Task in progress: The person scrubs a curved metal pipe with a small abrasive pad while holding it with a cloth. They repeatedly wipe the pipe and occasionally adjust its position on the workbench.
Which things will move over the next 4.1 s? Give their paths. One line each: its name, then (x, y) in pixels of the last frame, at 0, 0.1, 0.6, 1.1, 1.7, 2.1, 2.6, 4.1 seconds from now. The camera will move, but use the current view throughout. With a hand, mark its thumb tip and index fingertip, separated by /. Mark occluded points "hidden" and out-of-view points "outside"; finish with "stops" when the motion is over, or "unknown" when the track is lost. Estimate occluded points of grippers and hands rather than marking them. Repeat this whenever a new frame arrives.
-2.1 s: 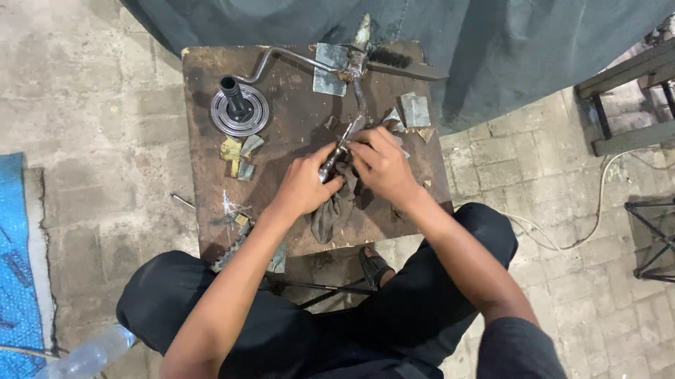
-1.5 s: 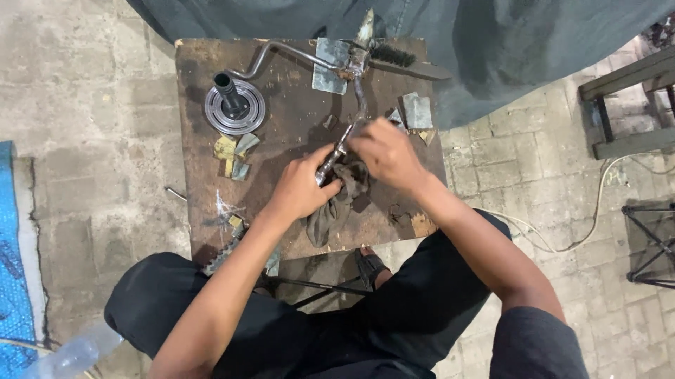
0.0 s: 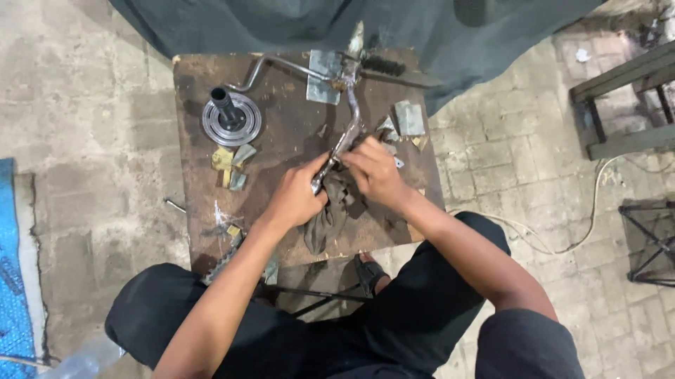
small abrasive pad: (340, 156) (353, 143) (353, 141) (353, 137) (339, 160) (352, 139) (352, 142) (343, 142)
right hand: (344, 158)/(340, 159) (355, 140)/(354, 144) (354, 143)/(352, 143) (355, 139)/(349, 137) (347, 165)/(337, 160) (354, 142)/(349, 139) (356, 147)/(347, 141) (344, 144)/(343, 146)

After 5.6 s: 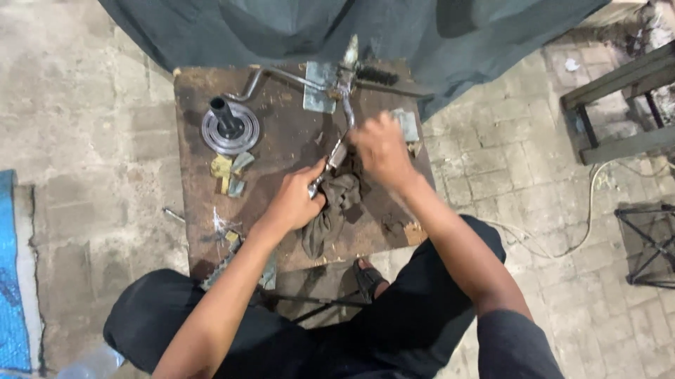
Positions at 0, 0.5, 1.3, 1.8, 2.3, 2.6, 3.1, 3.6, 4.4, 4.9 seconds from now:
small abrasive pad: (351, 136) (350, 135) (347, 144) (347, 143) (345, 148) (346, 145) (343, 151) (340, 155) (336, 157) (343, 149)
right hand: (354, 135)/(354, 141) (351, 132)/(350, 135) (346, 143)/(346, 150) (347, 145)/(348, 150) (345, 148)/(345, 154) (351, 146)/(348, 150) (347, 151)/(346, 155) (340, 156)/(339, 159) (336, 158)/(335, 162) (342, 152)/(342, 154)

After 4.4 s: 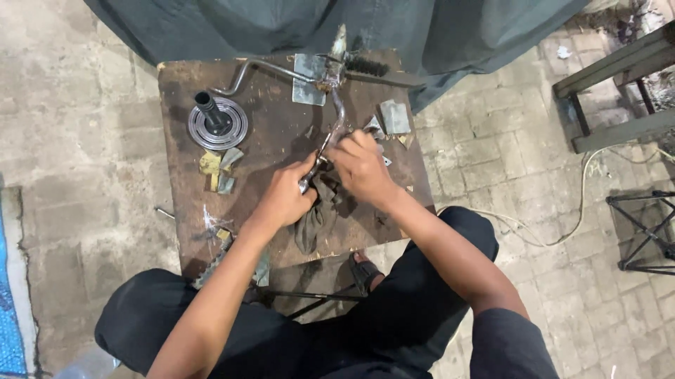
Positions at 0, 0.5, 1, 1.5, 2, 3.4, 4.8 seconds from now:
small abrasive pad: (329, 153) (336, 145) (337, 142) (339, 137) (339, 134) (328, 156) (339, 144)
right hand: (329, 154)/(328, 158) (335, 148)/(334, 150) (337, 144)/(338, 151) (339, 142)/(335, 139) (340, 137)/(337, 136) (332, 158)/(326, 154) (341, 147)/(337, 145)

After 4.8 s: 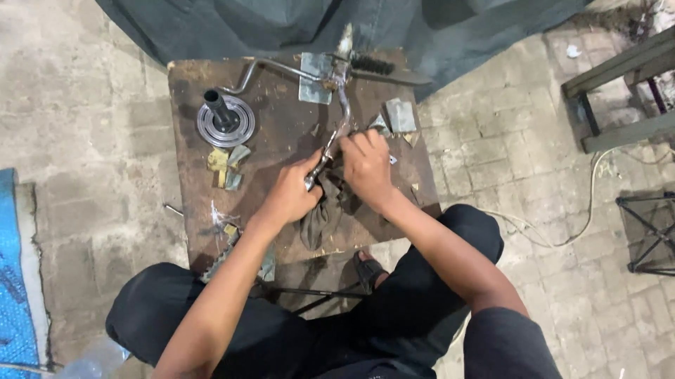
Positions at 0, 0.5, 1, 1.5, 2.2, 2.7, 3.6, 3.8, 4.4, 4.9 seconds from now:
small abrasive pad: (342, 141) (341, 144) (336, 152) (336, 155) (340, 146) (345, 135) (338, 145) (338, 145) (337, 145) (340, 140)
right hand: (343, 143)/(340, 142) (344, 146)/(339, 145) (340, 152)/(336, 157) (339, 156)/(334, 157) (344, 147)/(338, 152) (346, 137)/(342, 144) (338, 148)/(337, 151) (337, 146)/(335, 151) (336, 147)/(334, 150) (340, 141)/(337, 143)

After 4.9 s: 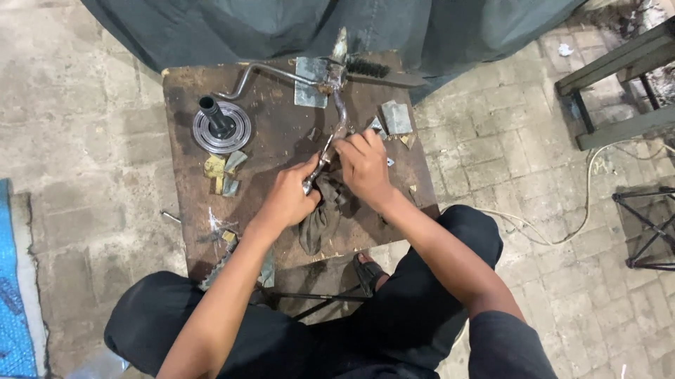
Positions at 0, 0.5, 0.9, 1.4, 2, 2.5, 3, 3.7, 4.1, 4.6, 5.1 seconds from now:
small abrasive pad: (336, 143) (339, 136) (332, 155) (332, 156) (343, 140) (338, 147) (332, 155) (342, 136) (333, 153) (331, 157) (336, 151)
right hand: (336, 144)/(334, 146) (342, 139)/(336, 144) (335, 157)/(332, 162) (332, 158)/(333, 165) (342, 142)/(343, 148) (337, 149)/(339, 159) (329, 157)/(330, 162) (341, 138)/(344, 149) (330, 156)/(333, 165) (329, 157)/(329, 163) (334, 153)/(336, 163)

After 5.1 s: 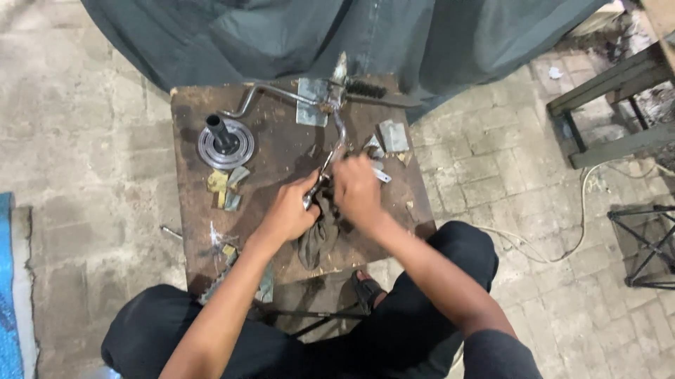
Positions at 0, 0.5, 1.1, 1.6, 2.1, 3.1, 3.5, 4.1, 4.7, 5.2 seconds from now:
small abrasive pad: (336, 165) (340, 162) (336, 165) (337, 156) (341, 150) (340, 154) (337, 156) (337, 155) (340, 153) (339, 162)
right hand: (335, 167)/(336, 176) (338, 160)/(339, 171) (332, 165)/(337, 171) (334, 160)/(334, 166) (336, 152)/(341, 160) (340, 154)/(340, 163) (335, 158)/(335, 170) (337, 160)/(337, 162) (340, 154)/(344, 163) (338, 164)/(339, 168)

